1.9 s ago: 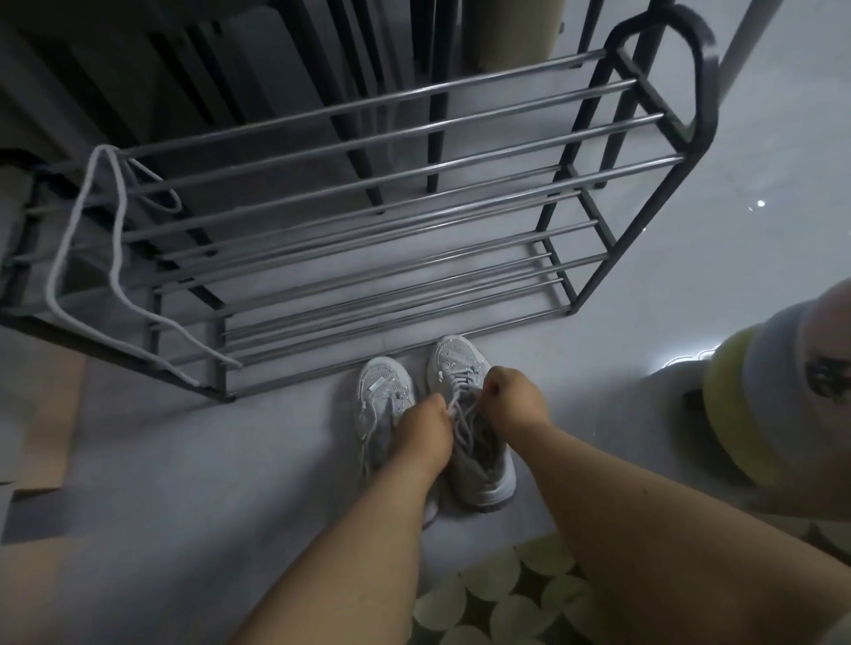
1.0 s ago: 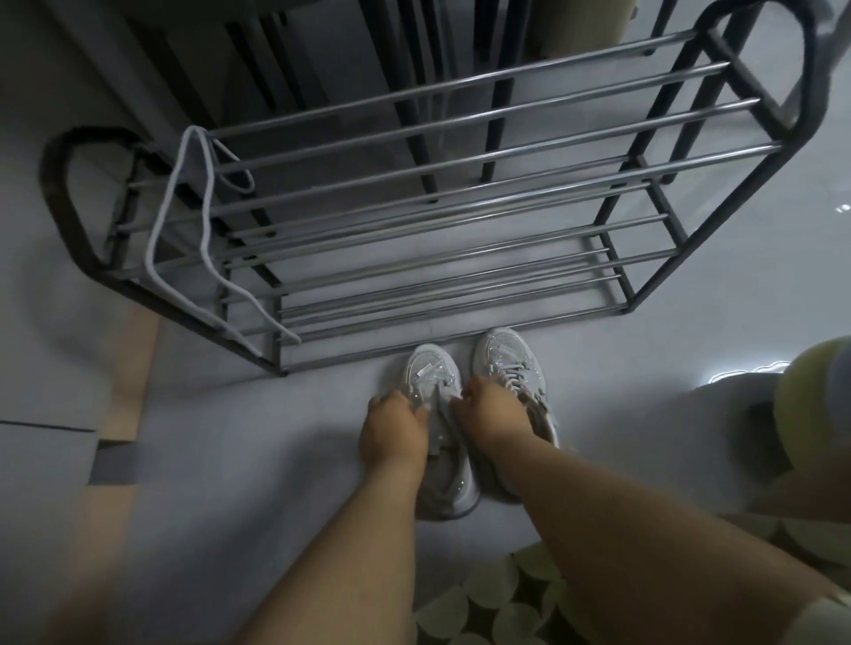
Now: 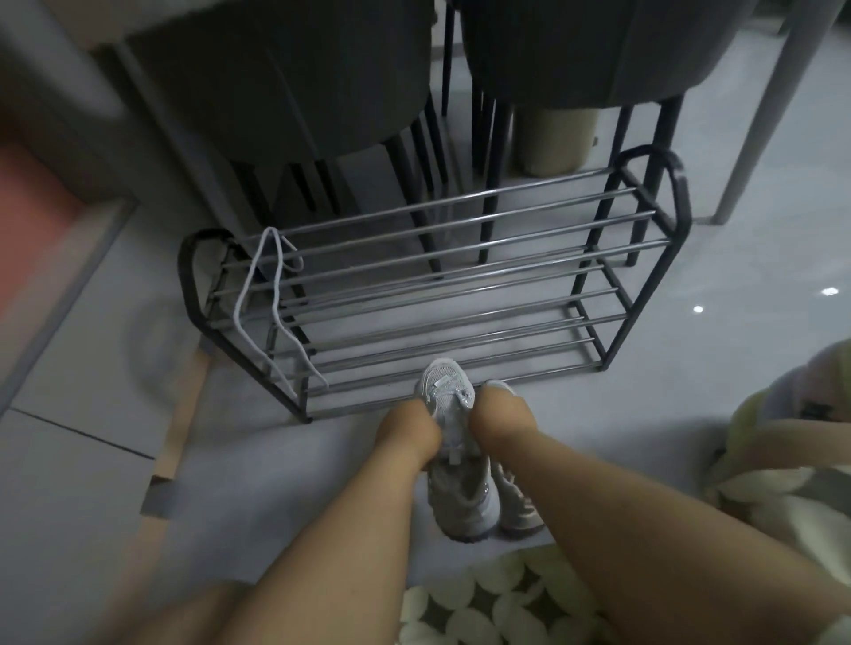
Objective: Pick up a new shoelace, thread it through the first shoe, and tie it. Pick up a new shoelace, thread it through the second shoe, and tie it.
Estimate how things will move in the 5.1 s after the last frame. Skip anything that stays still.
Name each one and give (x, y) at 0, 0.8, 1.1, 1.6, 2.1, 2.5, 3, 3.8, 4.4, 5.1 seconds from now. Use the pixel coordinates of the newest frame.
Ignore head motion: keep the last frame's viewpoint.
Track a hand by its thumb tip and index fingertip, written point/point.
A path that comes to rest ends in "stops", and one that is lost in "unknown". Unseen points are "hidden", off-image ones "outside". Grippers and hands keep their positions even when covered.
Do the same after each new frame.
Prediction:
white mesh sneaker: (456, 450) (485, 467) (537, 586) (536, 590) (511, 523) (508, 502) stops
white shoelace: (275, 299) (275, 299) (275, 299) (275, 299) (275, 299) (275, 299) (280, 302) (382, 254) (423, 243) (564, 284)
left hand: (434, 430)/(431, 433) (428, 416)/(416, 443) (462, 558)/(450, 600) outside (490, 588)/(461, 623) (409, 462)/(395, 519) (275, 339)/(291, 348) (300, 200)/(329, 207) (200, 90)/(259, 105) (609, 356)/(619, 444)
right hand: (477, 406)/(478, 409) (534, 375)/(552, 389) (621, 538)/(636, 563) (656, 622)/outside (612, 554)/(639, 571) (521, 444)/(586, 470) (408, 310)/(456, 331) (397, 292)/(417, 265) (514, 409)/(528, 457) (649, 354)/(608, 335)

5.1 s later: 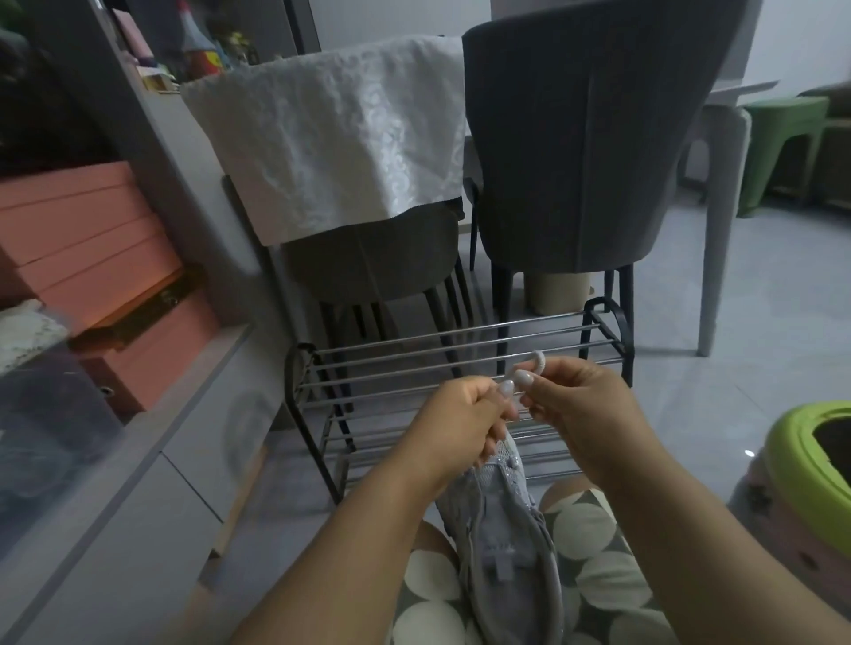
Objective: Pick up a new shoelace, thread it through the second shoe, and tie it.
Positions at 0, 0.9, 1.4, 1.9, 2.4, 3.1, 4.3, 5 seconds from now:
white mesh sneaker: (499, 539) (499, 539) (507, 544) (502, 542) (501, 541) (505, 541) (521, 546) (507, 542)
white shoelace: (521, 372) (515, 386) (539, 438) (522, 445) (517, 453) (517, 458) (520, 471) (506, 469)
left hand: (509, 381)/(517, 421) (499, 376)/(506, 431) (525, 472)/(497, 504) (522, 502)/(524, 479) (486, 456)/(512, 474) (491, 435)/(509, 472) (499, 476)/(510, 469) (495, 471)/(505, 480)
right hand: (520, 377)/(511, 375) (513, 386)/(503, 398) (523, 443)/(531, 436) (511, 459)/(521, 451) (496, 460)/(519, 462) (533, 493)/(512, 470) (550, 505)/(518, 480) (546, 504)/(517, 469)

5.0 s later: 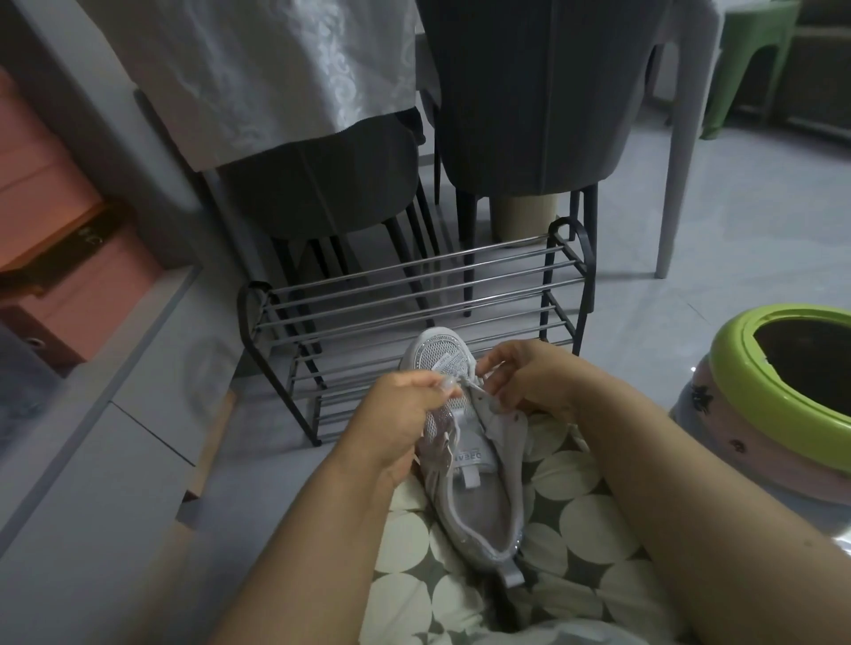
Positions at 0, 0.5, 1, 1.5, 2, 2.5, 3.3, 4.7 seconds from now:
white shoelace: (465, 380) (458, 358) (460, 330) (464, 373) (457, 310) (407, 300) (408, 299) (372, 311)
left hand: (455, 385)/(464, 391) (452, 351)/(463, 368) (434, 322)/(450, 332) (472, 376)/(470, 404) (449, 321)/(451, 331) (381, 257)/(398, 275) (361, 259)/(384, 257) (428, 366)/(434, 363)
right hand: (506, 413)/(479, 383) (459, 368)/(455, 366) (466, 320)/(458, 332) (471, 366)/(476, 368) (447, 288)/(444, 296) (396, 337)/(411, 342) (408, 333)/(419, 342) (372, 241)/(354, 258)

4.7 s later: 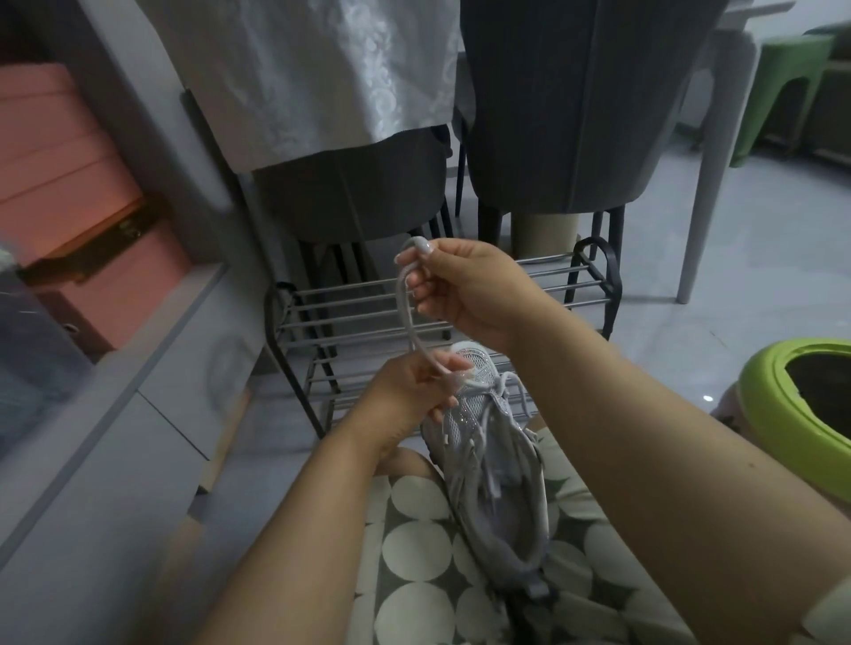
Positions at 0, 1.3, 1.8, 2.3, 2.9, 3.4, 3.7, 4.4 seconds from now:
white shoelace: (410, 319) (426, 382) (421, 379) (417, 380) (421, 381) (427, 381) (422, 381) (439, 378)
left hand: (459, 377)/(465, 374) (455, 391)/(459, 392) (447, 384)/(454, 389) (442, 385)/(443, 395) (437, 389)/(448, 385) (445, 386)/(452, 391) (447, 393)/(442, 394) (468, 421)/(461, 418)
right hand: (417, 250)/(399, 267) (468, 360)/(491, 408) (469, 347)/(461, 408) (471, 343)/(458, 407) (469, 343)/(457, 404) (467, 342)/(455, 404) (466, 343)/(454, 406) (479, 328)/(453, 408)

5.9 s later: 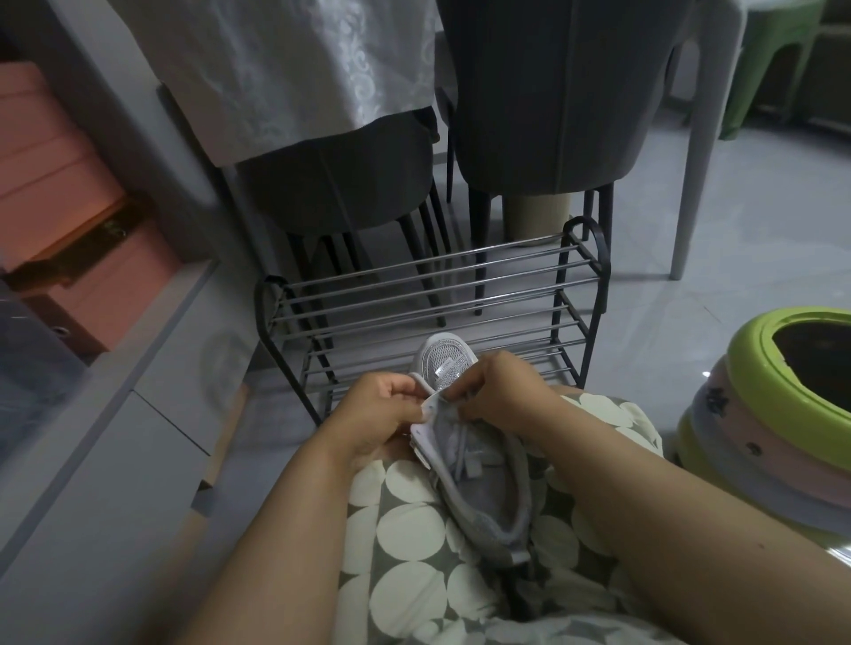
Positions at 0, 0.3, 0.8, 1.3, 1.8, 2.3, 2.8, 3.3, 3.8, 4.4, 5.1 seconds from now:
white shoelace: (425, 387) (430, 388) (443, 389) (448, 392) (450, 383) (442, 368) (447, 350) (450, 328) (464, 307) (454, 274) (448, 285)
left hand: (425, 423)/(438, 405) (425, 423)/(438, 403) (433, 415)/(432, 389) (437, 414)/(426, 388) (450, 390)/(458, 389) (452, 375)/(457, 377) (441, 354)/(447, 365) (455, 326)/(458, 332) (462, 291)/(467, 300) (444, 269)/(459, 281) (451, 262)/(464, 278)
right hand: (450, 412)/(441, 395) (436, 403)/(453, 406) (462, 405)/(478, 411) (484, 447)/(490, 457) (444, 343)/(451, 384) (491, 406)/(464, 410) (471, 357)/(474, 362) (454, 347)/(463, 350) (458, 340)/(460, 350) (444, 268)/(445, 284) (431, 318)/(440, 340)

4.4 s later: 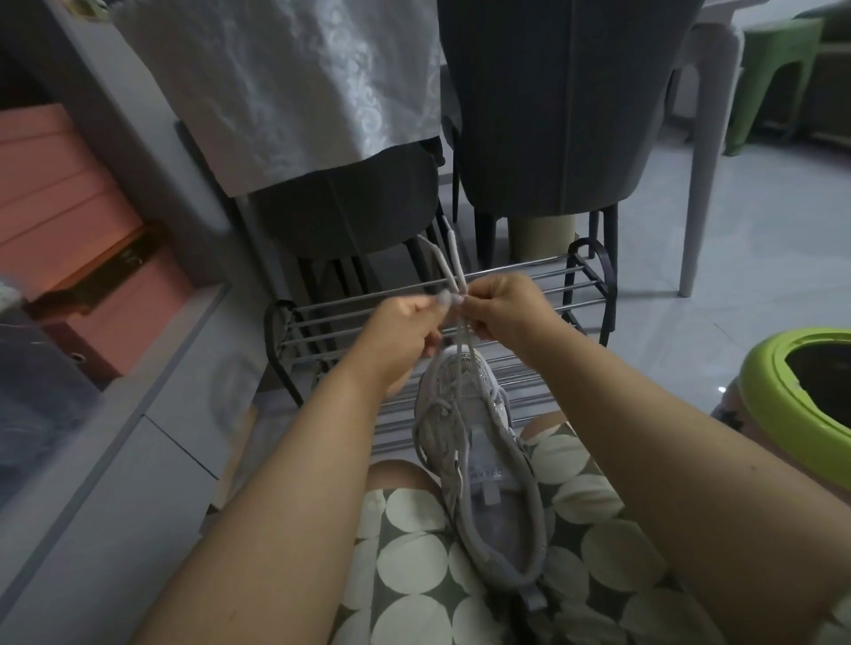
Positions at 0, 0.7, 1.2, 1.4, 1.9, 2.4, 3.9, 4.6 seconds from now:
white shoelace: (459, 303) (453, 314) (446, 354) (445, 354) (443, 361) (431, 327) (445, 259) (440, 288)
left hand: (449, 299)/(464, 310) (456, 291)/(469, 307) (418, 404)/(426, 427) (427, 408)/(431, 417) (413, 382)/(417, 376) (403, 267)/(426, 284) (442, 269)/(452, 270) (442, 251)/(449, 258)
right hand: (449, 297)/(450, 313) (437, 347)/(446, 369) (443, 350)/(443, 372) (443, 352)/(444, 374) (446, 354)/(455, 376) (444, 345)/(449, 368) (434, 167)/(431, 188) (433, 260)/(451, 290)

